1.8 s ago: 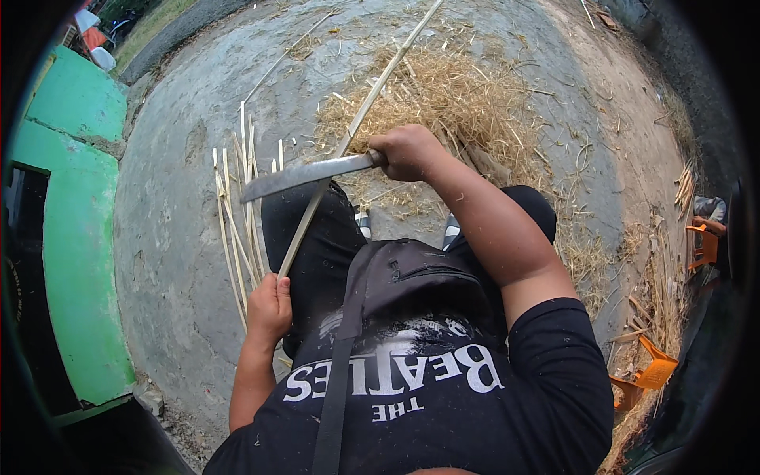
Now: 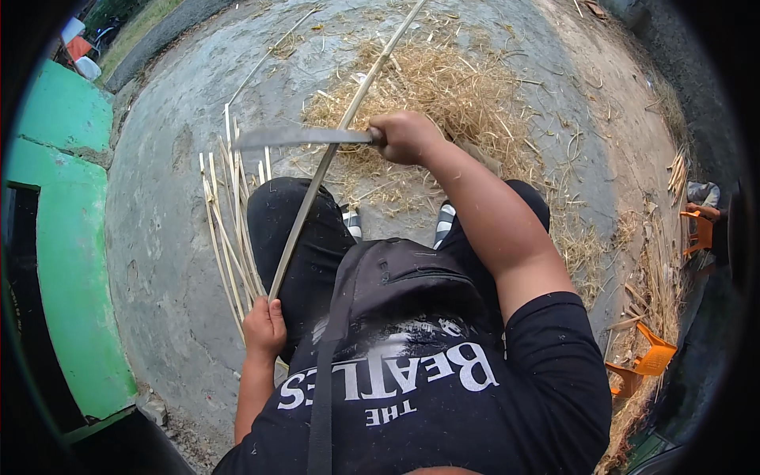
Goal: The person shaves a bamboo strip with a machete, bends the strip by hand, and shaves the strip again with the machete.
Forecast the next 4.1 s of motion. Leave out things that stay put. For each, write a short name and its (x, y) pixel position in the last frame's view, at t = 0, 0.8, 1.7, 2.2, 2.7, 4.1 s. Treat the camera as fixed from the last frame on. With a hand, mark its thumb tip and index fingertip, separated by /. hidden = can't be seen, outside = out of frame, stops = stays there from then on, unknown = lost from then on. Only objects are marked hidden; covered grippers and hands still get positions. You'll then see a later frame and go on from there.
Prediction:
machete with wooden handle: (311, 137) (343, 90) (344, 90) (353, 74) (312, 147) (329, 111)
right hand: (382, 142)/(380, 140) (398, 131)/(395, 123) (395, 135)/(395, 128) (400, 118)/(401, 112) (386, 157)/(379, 151) (397, 139)/(392, 135)

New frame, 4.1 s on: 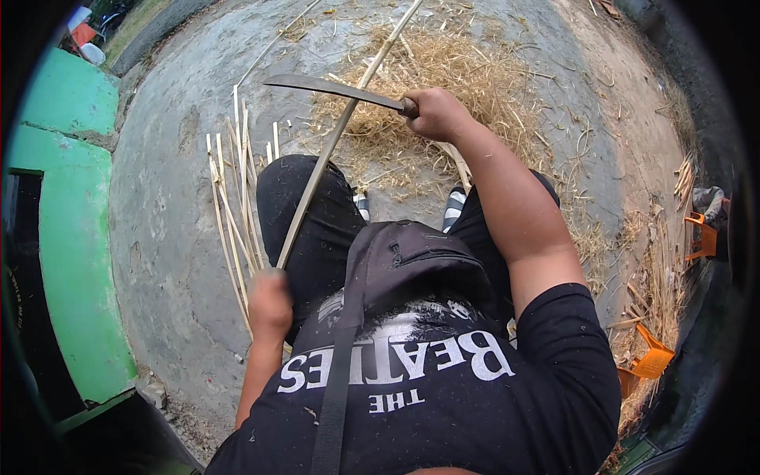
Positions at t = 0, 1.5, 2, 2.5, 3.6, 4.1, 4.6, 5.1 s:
machete with wooden handle: (342, 89) (307, 138) (305, 167) (321, 114) (344, 88) (328, 102) (331, 80) (343, 77)
long thin bamboo strip: (334, 138) (332, 125) (342, 121) (340, 130) (346, 127) (345, 123) (344, 115) (347, 113)
left hand: (281, 277)/(275, 286) (277, 272)/(273, 284) (279, 273)/(277, 278) (282, 268)/(277, 276) (278, 265)/(267, 251) (277, 261)/(271, 274) (280, 260)/(273, 264) (281, 256)/(273, 259)
right hand: (410, 121)/(405, 116) (390, 139)/(384, 130) (387, 147)/(379, 141) (397, 127)/(395, 120) (414, 125)/(408, 115) (406, 126)/(401, 120) (400, 114)/(399, 108) (409, 113)/(405, 105)

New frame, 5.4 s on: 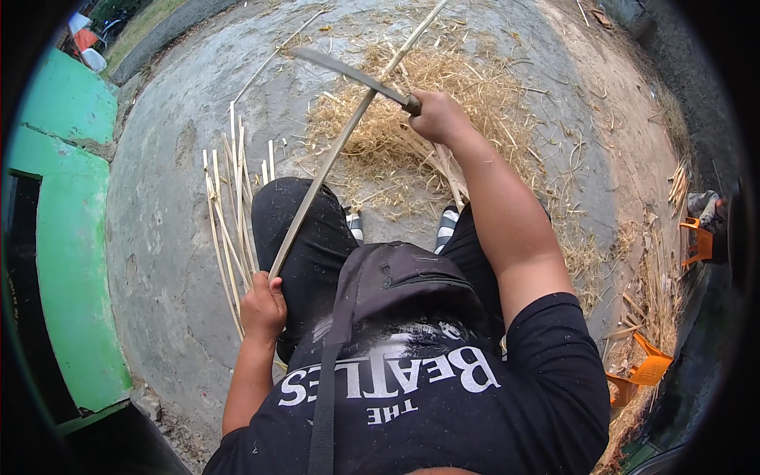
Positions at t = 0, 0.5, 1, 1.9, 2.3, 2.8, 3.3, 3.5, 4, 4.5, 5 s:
machete with wooden handle: (359, 77) (307, 161) (312, 173) (417, 53) (381, 55) (357, 86) (308, 145) (295, 167) (309, 127) (391, 61) (357, 85)
long thin bamboo strip: (338, 145) (342, 141) (346, 145) (341, 153) (339, 147) (334, 152) (319, 161) (320, 151) (320, 148) (329, 148) (328, 154)
right hand: (411, 121)/(410, 117) (380, 144)/(381, 142) (382, 150)/(384, 143) (434, 109)/(437, 107) (414, 121)/(411, 114) (400, 134)/(398, 128) (377, 156)/(377, 151) (374, 156)/(372, 150) (376, 140)/(375, 134) (413, 115)/(413, 109) (395, 137)/(392, 130)

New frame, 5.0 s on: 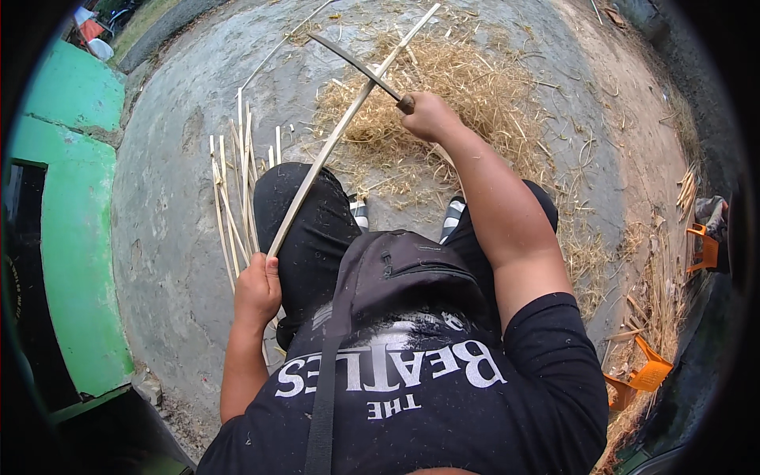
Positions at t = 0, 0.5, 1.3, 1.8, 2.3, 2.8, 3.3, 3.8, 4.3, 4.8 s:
machete with wooden handle: (365, 70) (311, 129) (335, 91) (352, 75) (377, 55) (340, 87) (316, 111) (293, 153) (310, 132) (327, 135)
long thin bamboo strip: (334, 139) (326, 145) (334, 138) (335, 138) (338, 135) (334, 143) (333, 148) (331, 137) (322, 145) (316, 145)
left hand: (273, 257)/(268, 269) (279, 255)/(271, 265) (278, 251)/(270, 263) (275, 255)/(268, 266) (272, 259)/(265, 269) (275, 281)/(273, 296) (278, 276)/(270, 290) (275, 277)/(270, 292) (273, 280)/(271, 299) (272, 280)/(277, 296)
right hand: (403, 124)/(399, 117) (386, 148)/(381, 142) (396, 130)/(390, 121) (407, 115)/(404, 108) (413, 107)/(413, 103) (400, 123)/(398, 119) (393, 137)/(390, 132) (380, 144)/(378, 137) (395, 135)/(392, 127) (398, 145)/(407, 130)

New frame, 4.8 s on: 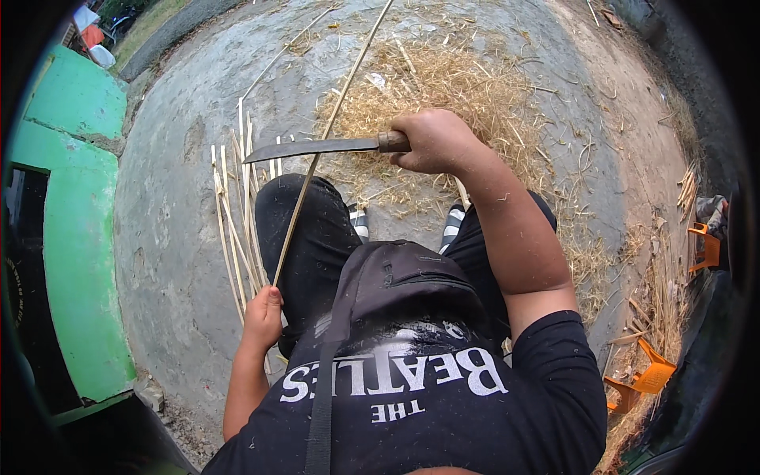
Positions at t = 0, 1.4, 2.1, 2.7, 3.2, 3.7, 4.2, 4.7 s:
machete with wooden handle: (328, 146) (329, 122) (319, 129) (338, 82) (299, 142) (292, 157) (293, 163) (307, 141)
long thin bamboo strip: (317, 156) (337, 163) (332, 158) (320, 153) (321, 157) (325, 144) (331, 146) (330, 153)
left hand: (274, 289)/(278, 305) (282, 283)/(272, 296) (283, 277)/(274, 290) (279, 282)/(273, 294) (280, 278)/(272, 290) stops
right hand: (398, 156)/(407, 141) (398, 145)/(396, 139) (388, 141)/(391, 137) (399, 118)/(405, 114) (375, 153)/(378, 148) (368, 157)/(372, 150) (367, 153)/(375, 148) (387, 133)/(390, 129)

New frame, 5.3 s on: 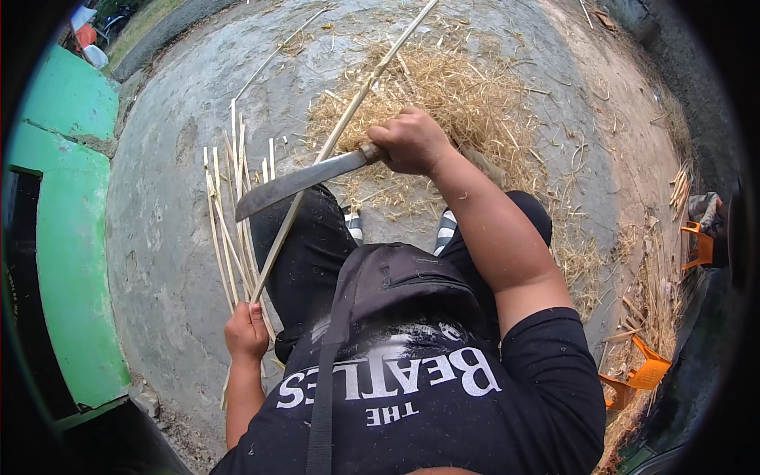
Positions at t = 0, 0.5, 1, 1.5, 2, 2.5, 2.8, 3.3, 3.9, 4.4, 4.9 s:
machete with wooden handle: (306, 177) (307, 175) (331, 100) (317, 125) (300, 162) (312, 129) (296, 151) (296, 171) (313, 127) (324, 115) (377, 75)
long thin bamboo strip: (321, 158) (323, 157) (321, 166) (323, 168) (317, 175) (320, 165) (320, 168) (319, 178) (323, 167) (324, 172) (331, 181)
left hand: (256, 304)/(252, 315) (250, 308)/(243, 320) (251, 308)/(242, 321) (262, 309)/(261, 318) (268, 306)/(264, 318) (268, 304)/(263, 312) (266, 304)/(262, 311) (265, 304)/(261, 309) (264, 300)/(259, 304) (271, 298)/(266, 301) (268, 294)/(262, 301)
right hand: (377, 143)/(386, 141) (379, 139)/(386, 138) (403, 119)/(409, 115) (400, 132)/(403, 125) (385, 154)/(381, 148) (388, 141)/(389, 136) (376, 151)/(377, 146) (374, 159)/(374, 155) (387, 147)/(391, 142) (400, 138)/(397, 131) (427, 113)/(428, 110)

